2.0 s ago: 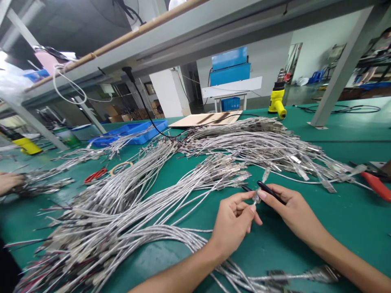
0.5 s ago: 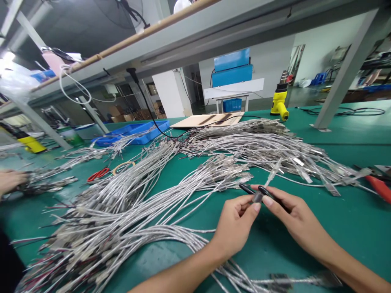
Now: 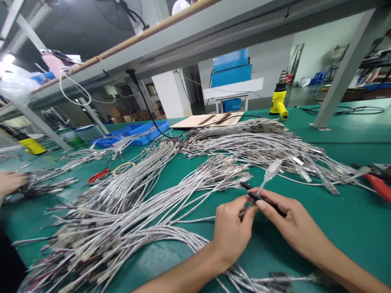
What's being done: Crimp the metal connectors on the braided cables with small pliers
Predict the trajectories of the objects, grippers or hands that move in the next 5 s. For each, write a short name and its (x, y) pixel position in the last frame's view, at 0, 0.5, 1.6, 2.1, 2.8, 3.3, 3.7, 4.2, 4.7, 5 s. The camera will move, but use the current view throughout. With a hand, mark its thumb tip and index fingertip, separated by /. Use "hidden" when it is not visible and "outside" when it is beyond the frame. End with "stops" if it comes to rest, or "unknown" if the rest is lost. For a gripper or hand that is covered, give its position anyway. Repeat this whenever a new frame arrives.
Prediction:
small black pliers: (265, 203) (269, 197) (298, 183) (293, 186) (302, 187) (300, 186) (285, 186) (265, 202) (262, 207) (269, 196)
silver braided cable with connector: (252, 202) (260, 202) (279, 243) outside hidden hidden hidden hidden hidden hidden
silver braided cable with connector: hidden hidden hidden hidden hidden hidden (231, 186) (254, 195) (253, 200) (255, 197)
left hand: (256, 205)/(261, 203) (263, 208)/(271, 212) (284, 254)/(288, 255) outside (234, 214)/(233, 210) (218, 191)/(223, 189) (236, 189)/(237, 186) (262, 199)/(264, 196) (256, 205)/(263, 215) (257, 204)/(262, 206)
right hand: (256, 202)/(246, 191) (261, 200)/(252, 199) (291, 177)/(287, 178) (285, 183)/(281, 181) (289, 181)/(287, 181) (292, 184)/(289, 182) (283, 185)/(276, 178) (261, 200)/(252, 188) (254, 204)/(247, 193) (261, 195)/(255, 198)

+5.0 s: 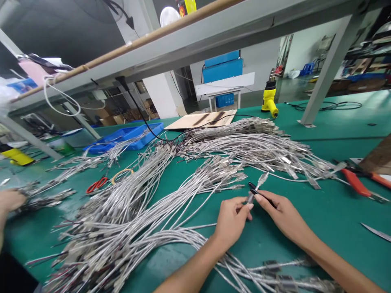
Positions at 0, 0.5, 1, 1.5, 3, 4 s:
small black pliers: (262, 196) (260, 195) (258, 194) (254, 196) (255, 191) (259, 189)
left hand: (252, 204)/(256, 205) (254, 205)/(253, 220) (254, 202)/(256, 218) (256, 204)/(259, 216) (255, 204)/(257, 219) (254, 203)/(259, 200)

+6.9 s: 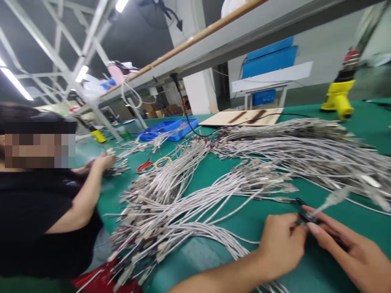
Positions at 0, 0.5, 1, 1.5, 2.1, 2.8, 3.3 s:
small black pliers: (318, 223) (316, 208) (326, 213) (322, 225) (320, 210) (340, 215) (320, 221)
silver braided cable with connector: (305, 220) (314, 215) (318, 220) (319, 216) (317, 218) (320, 218) (311, 215)
left hand: (308, 226)/(319, 235) (314, 222)/(320, 226) (321, 222)/(321, 243) (320, 220)/(323, 232) (322, 223)/(319, 226) (320, 221)/(326, 220) (322, 218)/(318, 215)
right hand: (310, 229)/(300, 210) (321, 209)/(307, 214) (321, 213)/(308, 217) (310, 220)/(303, 212) (317, 212)/(303, 211) (323, 208)/(312, 211) (311, 217)/(297, 201)

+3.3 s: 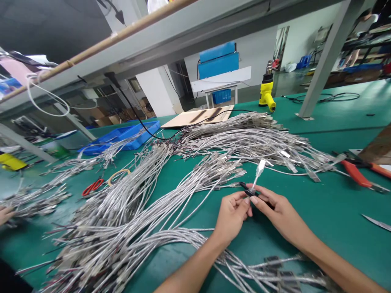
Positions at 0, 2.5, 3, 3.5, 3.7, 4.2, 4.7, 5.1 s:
small black pliers: (258, 198) hidden hidden (251, 200) (256, 201) (255, 198) (255, 200) (256, 187)

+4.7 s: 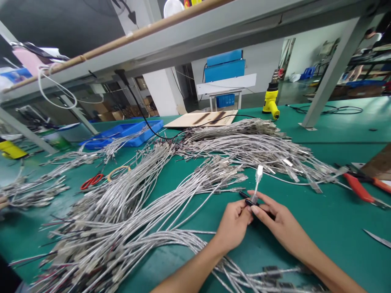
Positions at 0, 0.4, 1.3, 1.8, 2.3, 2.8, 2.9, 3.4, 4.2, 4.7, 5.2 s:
small black pliers: (257, 207) (258, 193) (258, 199) (256, 193) (257, 193) (272, 196) (271, 196) (259, 205) (260, 194) (260, 195) (269, 196)
silver braided cable with connector: (254, 200) (258, 202) (255, 199) (258, 202) (258, 203) (261, 202) (261, 203) (257, 198) (259, 204) stops
left hand: (256, 202)/(259, 216) (260, 205)/(268, 211) (257, 202)/(261, 200) (261, 206)/(265, 211) (261, 206)/(262, 206) (261, 206)/(261, 200) (260, 205)/(265, 203) (262, 205)/(265, 205) (263, 209)/(263, 205) (263, 213)/(261, 205) (256, 215)/(263, 204)
right hand: (254, 204)/(247, 193) (263, 193)/(252, 198) (261, 196)/(250, 194) (260, 195)/(253, 201) (263, 194)/(258, 205) (264, 193)/(256, 196) (264, 193)/(256, 197) (256, 205)/(248, 191) (261, 198)/(252, 200) (264, 193)/(255, 199) (262, 196)/(260, 202)

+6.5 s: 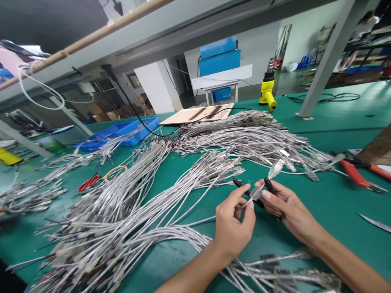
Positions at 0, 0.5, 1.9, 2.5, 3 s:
small black pliers: (268, 190) (268, 191) (256, 200) (252, 187) (264, 188)
left hand: (250, 205)/(251, 187) (251, 200)/(254, 194) (254, 197)/(261, 191) (259, 202)/(267, 207) (252, 195)/(262, 199)
right hand: (262, 190)/(255, 186) (263, 192)/(256, 187) (252, 198)/(246, 186) (256, 190)/(249, 195) (253, 186)/(254, 195)

